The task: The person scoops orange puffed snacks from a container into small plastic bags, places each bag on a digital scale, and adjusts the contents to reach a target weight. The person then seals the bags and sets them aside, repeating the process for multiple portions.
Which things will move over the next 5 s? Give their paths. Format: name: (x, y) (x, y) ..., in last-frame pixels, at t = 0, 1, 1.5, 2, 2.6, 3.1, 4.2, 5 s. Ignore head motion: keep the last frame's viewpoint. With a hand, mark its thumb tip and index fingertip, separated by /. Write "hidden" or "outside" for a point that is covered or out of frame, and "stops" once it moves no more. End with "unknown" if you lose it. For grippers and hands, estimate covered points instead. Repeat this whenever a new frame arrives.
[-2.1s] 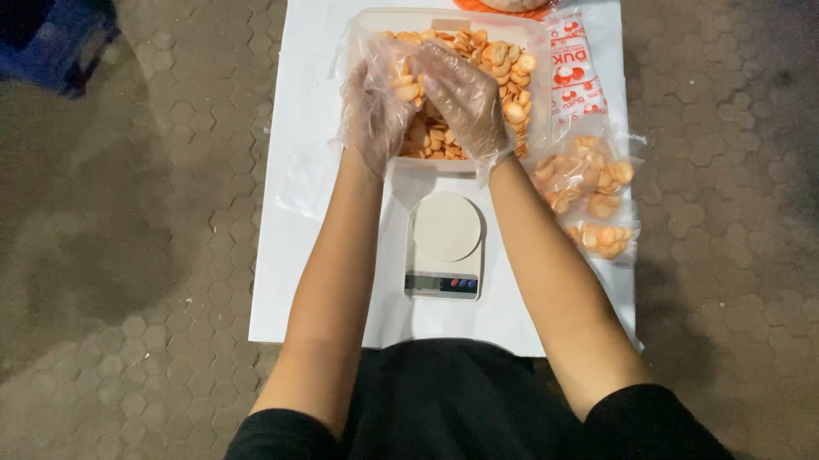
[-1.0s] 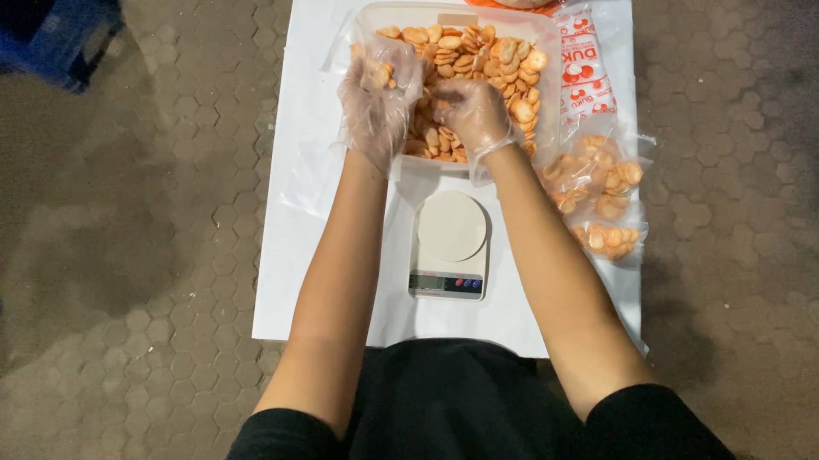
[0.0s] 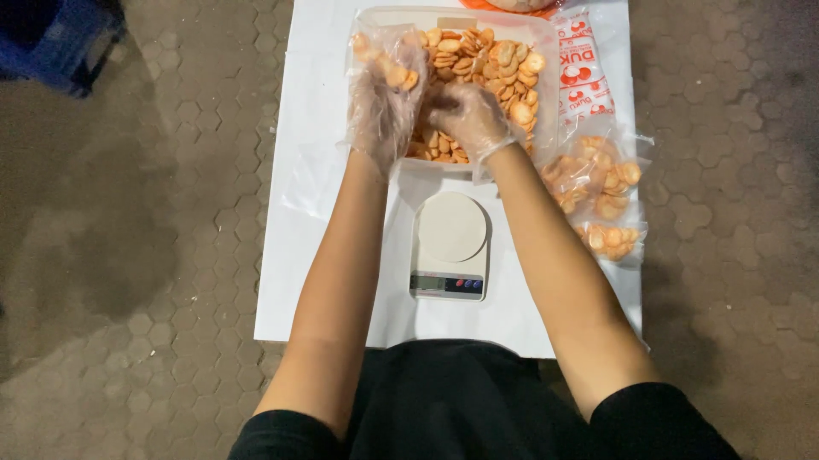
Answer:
clear plastic bag of orange snacks: (390, 64) (417, 100) (494, 194) (509, 178) (492, 208) (467, 219) (390, 148) (423, 82)
left hand: (399, 67)/(401, 36) (421, 136)/(436, 113) (484, 239)/(492, 204) (471, 209)/(469, 209) (452, 233)/(456, 220) (463, 242)/(478, 223) (355, 189)/(376, 188) (381, 88)/(400, 85)
right hand: (428, 116)/(423, 102) (476, 98)/(489, 84) (519, 187)/(539, 161) (539, 216)/(536, 156) (534, 211)/(534, 158) (515, 188)/(523, 181) (524, 141)/(528, 136) (483, 95)/(480, 95)

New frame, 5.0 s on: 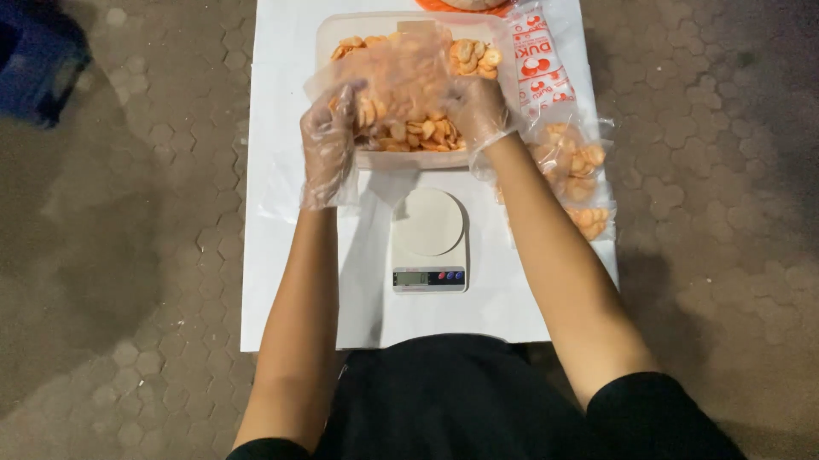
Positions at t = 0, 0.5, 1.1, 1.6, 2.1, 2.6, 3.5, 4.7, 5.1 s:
clear plastic bag of orange snacks: (386, 82) (397, 74) (399, 92) (410, 81) (406, 71) (402, 62) (422, 66) (424, 100) (431, 161)
orange puffed snack piece: hidden (464, 74) (451, 83) (441, 91) hidden hidden (486, 15) hidden hidden
left hand: (346, 90)/(365, 87) (355, 70)/(370, 63) (389, 90)/(391, 80) (395, 92)/(368, 56) (410, 124)/(375, 57) (396, 95)/(386, 88) (390, 95)/(382, 101) (423, 150)/(421, 149) (433, 209)/(424, 192)
right hand: (449, 94)/(446, 93) (453, 83)/(455, 73) (453, 93)/(452, 79) (455, 72)/(455, 59) unknown

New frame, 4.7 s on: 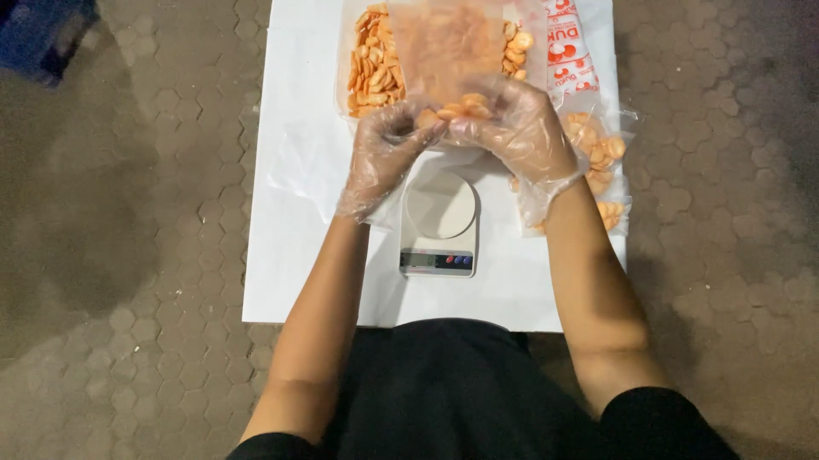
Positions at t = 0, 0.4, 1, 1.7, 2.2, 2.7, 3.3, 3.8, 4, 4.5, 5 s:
clear plastic bag of orange snacks: (448, 70) (446, 138) (436, 185) (440, 183) (440, 183) (436, 173) (366, 122) (405, 129) (409, 127) (420, 129) (417, 130)
left hand: (442, 125)/(439, 123) (445, 188)/(437, 170) (401, 184)/(400, 179) (363, 177)/(378, 183) (368, 181)/(383, 185) (419, 206)/(403, 182) (350, 145)/(375, 166) (375, 158)/(382, 150) (379, 156)/(387, 154) stops
right hand: (456, 123)/(475, 103) (446, 178)/(454, 173) (461, 186)/(477, 160) (518, 179)/(496, 170) (515, 180)/(494, 178) (450, 178)/(457, 181) (455, 98)/(445, 91) (464, 96)/(459, 87) (478, 76)/(481, 63) (482, 71)/(486, 59) (479, 87)/(482, 75)

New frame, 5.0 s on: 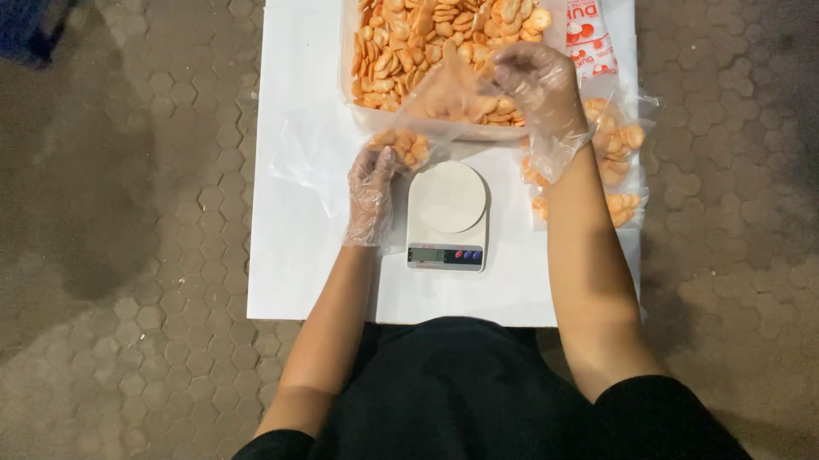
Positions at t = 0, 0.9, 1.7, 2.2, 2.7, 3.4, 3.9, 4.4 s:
clear plastic bag of orange snacks: (425, 120) (393, 146) (402, 157) (408, 157) (396, 134) (397, 132) (399, 140) (432, 160)
left hand: (390, 149)/(396, 142) (379, 143)/(390, 141) (375, 141)/(381, 136) (388, 152)/(379, 159) (357, 134)/(368, 152) (351, 130)/(366, 145) (351, 133)/(373, 134) (331, 146)/(376, 142)
right hand: (493, 74)/(496, 60) (409, 185)/(419, 114) (406, 216)/(422, 155) (445, 138)/(457, 153) (493, 70)/(488, 69) (470, 69)/(472, 63) (452, 133)/(454, 119) (462, 148)/(472, 131)

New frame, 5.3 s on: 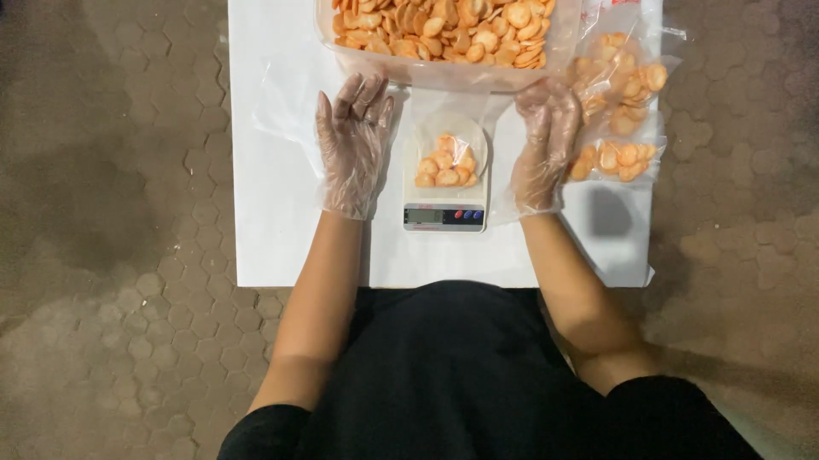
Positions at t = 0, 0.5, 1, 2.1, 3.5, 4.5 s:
clear plastic bag of orange snacks: (447, 147) (447, 147) (447, 147) (450, 109) (475, 166) (489, 145)
left hand: (322, 93)/(357, 80) (321, 96)/(356, 83) (323, 94)/(357, 82) (474, 150)/(465, 116) (484, 148)/(482, 162) (508, 174)/(492, 110)
right hand: (540, 110)/(551, 85) (540, 131)/(526, 117) (535, 129)/(513, 119) (491, 104)/(493, 103) (485, 137)/(495, 106) (485, 131)/(496, 109)

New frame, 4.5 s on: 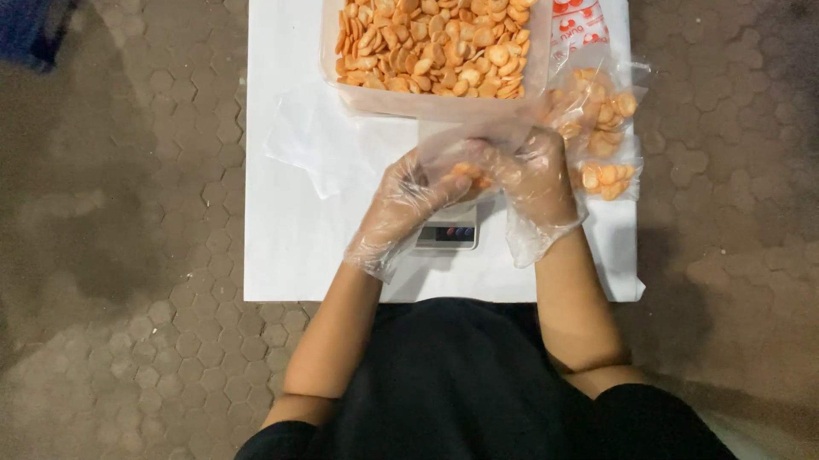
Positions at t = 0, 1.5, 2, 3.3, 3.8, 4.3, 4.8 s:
clear plastic bag of orange snacks: (468, 161) (460, 174) (454, 176) (616, 140) (608, 135) stops
empty clear plastic bag: hidden hidden hidden (309, 115) (309, 115) (306, 113) (353, 161)
left hand: (484, 184)/(471, 131) (449, 180)/(455, 166) (443, 179)/(449, 158) (327, 145)/(333, 148) (261, 137)/(252, 130) (308, 114)/(303, 116) (339, 169)/(350, 175)
right hand: (464, 148)/(473, 130) (484, 185)/(478, 163) (467, 201)/(460, 167) (619, 134)/(632, 127) (611, 134)/(667, 117) (575, 187)/(605, 166) (398, 193)/(425, 116)

